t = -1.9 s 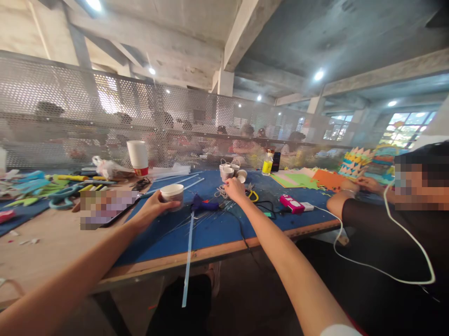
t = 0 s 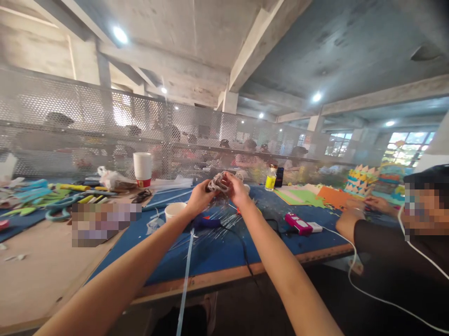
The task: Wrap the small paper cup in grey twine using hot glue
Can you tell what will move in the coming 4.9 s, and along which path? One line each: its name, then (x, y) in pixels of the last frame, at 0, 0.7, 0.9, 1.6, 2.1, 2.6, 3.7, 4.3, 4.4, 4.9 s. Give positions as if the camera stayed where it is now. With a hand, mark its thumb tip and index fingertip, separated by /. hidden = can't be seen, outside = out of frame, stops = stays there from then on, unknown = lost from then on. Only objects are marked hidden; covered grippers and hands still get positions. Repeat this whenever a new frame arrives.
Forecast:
tangled bundle of grey twine: (219, 186) (209, 198) (210, 193) (229, 193) (232, 195) (232, 201) (230, 212) (231, 215) stops
left hand: (223, 192)/(219, 188) (206, 180)/(211, 185) (205, 178)/(216, 182) (222, 197)/(220, 192) (218, 191)/(217, 195) (214, 190)/(213, 190) (217, 190)/(219, 193) (219, 192)/(216, 193) (218, 192)/(215, 191) (214, 189)/(211, 188)
right hand: (227, 172)/(224, 175) (235, 175)/(232, 175) (215, 186)/(216, 179) (240, 176)/(237, 177) (243, 175)/(239, 178) (245, 181)/(241, 181) (248, 175)/(238, 182) (220, 192)/(217, 190) (216, 200)/(212, 196) (218, 201)/(218, 201)

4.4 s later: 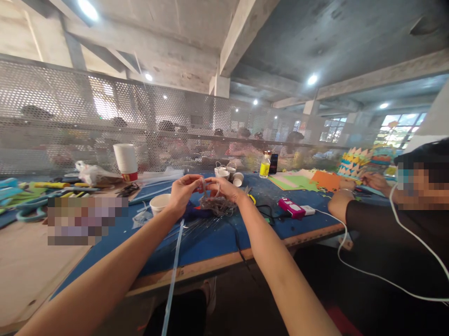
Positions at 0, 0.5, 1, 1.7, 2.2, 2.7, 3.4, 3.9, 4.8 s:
tangled bundle of grey twine: (218, 203) (220, 204) (223, 203) (220, 204) (221, 203) (221, 203) (223, 204) (228, 201) (224, 205)
left hand: (205, 180)/(203, 180) (201, 177)/(199, 176) (203, 178)/(201, 178) (202, 178)/(198, 179) (200, 176)/(197, 177) (199, 177)/(200, 172) (198, 179)/(199, 168) (186, 172)/(184, 160) (195, 175)/(196, 162)
right hand: (205, 188)/(201, 185) (209, 190)/(209, 190) (228, 174)/(227, 181) (209, 184)/(201, 177) (212, 179)/(209, 174) (222, 176)/(221, 175) (232, 173)/(232, 170) (237, 172)/(234, 173) (205, 183)/(205, 189)

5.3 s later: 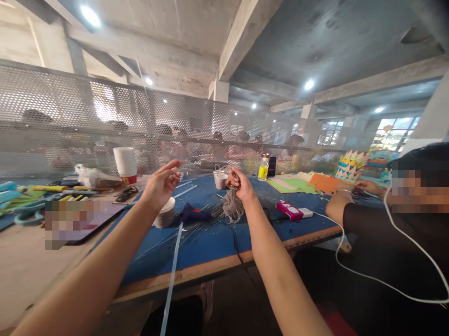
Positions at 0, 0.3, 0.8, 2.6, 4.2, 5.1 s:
left hand: (179, 171)/(179, 161) (211, 190)/(211, 175) (217, 198)/(214, 189) unknown
right hand: (232, 167)/(232, 174) (219, 174)/(217, 181) (216, 177)/(210, 178) (238, 180)/(235, 181) (226, 166)/(224, 174) (200, 185)/(199, 190)

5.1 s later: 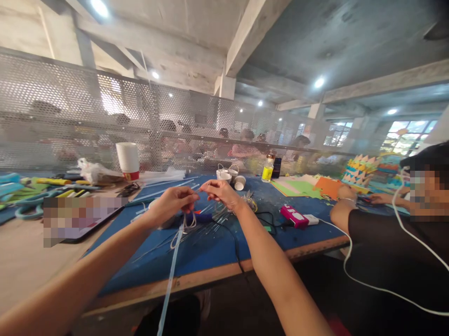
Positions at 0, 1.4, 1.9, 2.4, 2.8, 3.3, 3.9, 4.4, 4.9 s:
tangled bundle of grey twine: (239, 203) (226, 211) (226, 209) (222, 211) (234, 202) (235, 206) (232, 211) (232, 209) (232, 207)
left hand: (200, 197)/(197, 201) (172, 172)/(172, 176) (172, 172)/(172, 170) (209, 202)/(210, 201) (174, 175)/(172, 177) (168, 173)/(168, 171) (161, 172)/(160, 169) (200, 202)/(197, 205) (160, 168)/(156, 169)
right hand: (203, 187)/(201, 191) (219, 176)/(222, 190) (225, 172)/(230, 184) (211, 178)/(212, 188) (231, 173)/(230, 186) (228, 173)/(228, 188) (217, 182)/(216, 193) (221, 178)/(223, 186) unknown

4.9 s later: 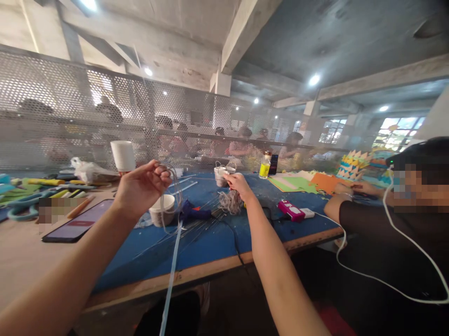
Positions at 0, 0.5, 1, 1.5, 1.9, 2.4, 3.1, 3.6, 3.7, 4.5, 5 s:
left hand: (158, 165)/(154, 166) (187, 179)/(188, 182) (202, 190)/(200, 192) (200, 192)/(200, 194) (195, 185)/(193, 183) (201, 211)/(206, 213) (197, 191)/(195, 195) (202, 187)/(198, 172) (209, 192)/(206, 182) (179, 192)/(177, 185) (171, 206)/(169, 188)

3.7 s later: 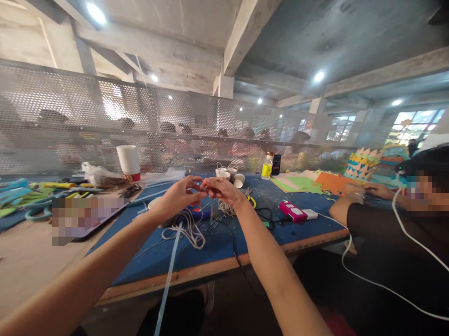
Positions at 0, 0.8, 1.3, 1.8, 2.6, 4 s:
left hand: (206, 193)/(204, 183) (178, 194)/(177, 187) (171, 207)/(169, 190) (174, 203)/(170, 188) (171, 206)/(170, 206) (172, 205)/(169, 206)
right hand: (207, 179)/(204, 188) (217, 171)/(211, 170) (205, 182)/(206, 178) (195, 190)/(197, 186) (191, 186)/(190, 184) (181, 192)/(178, 193)

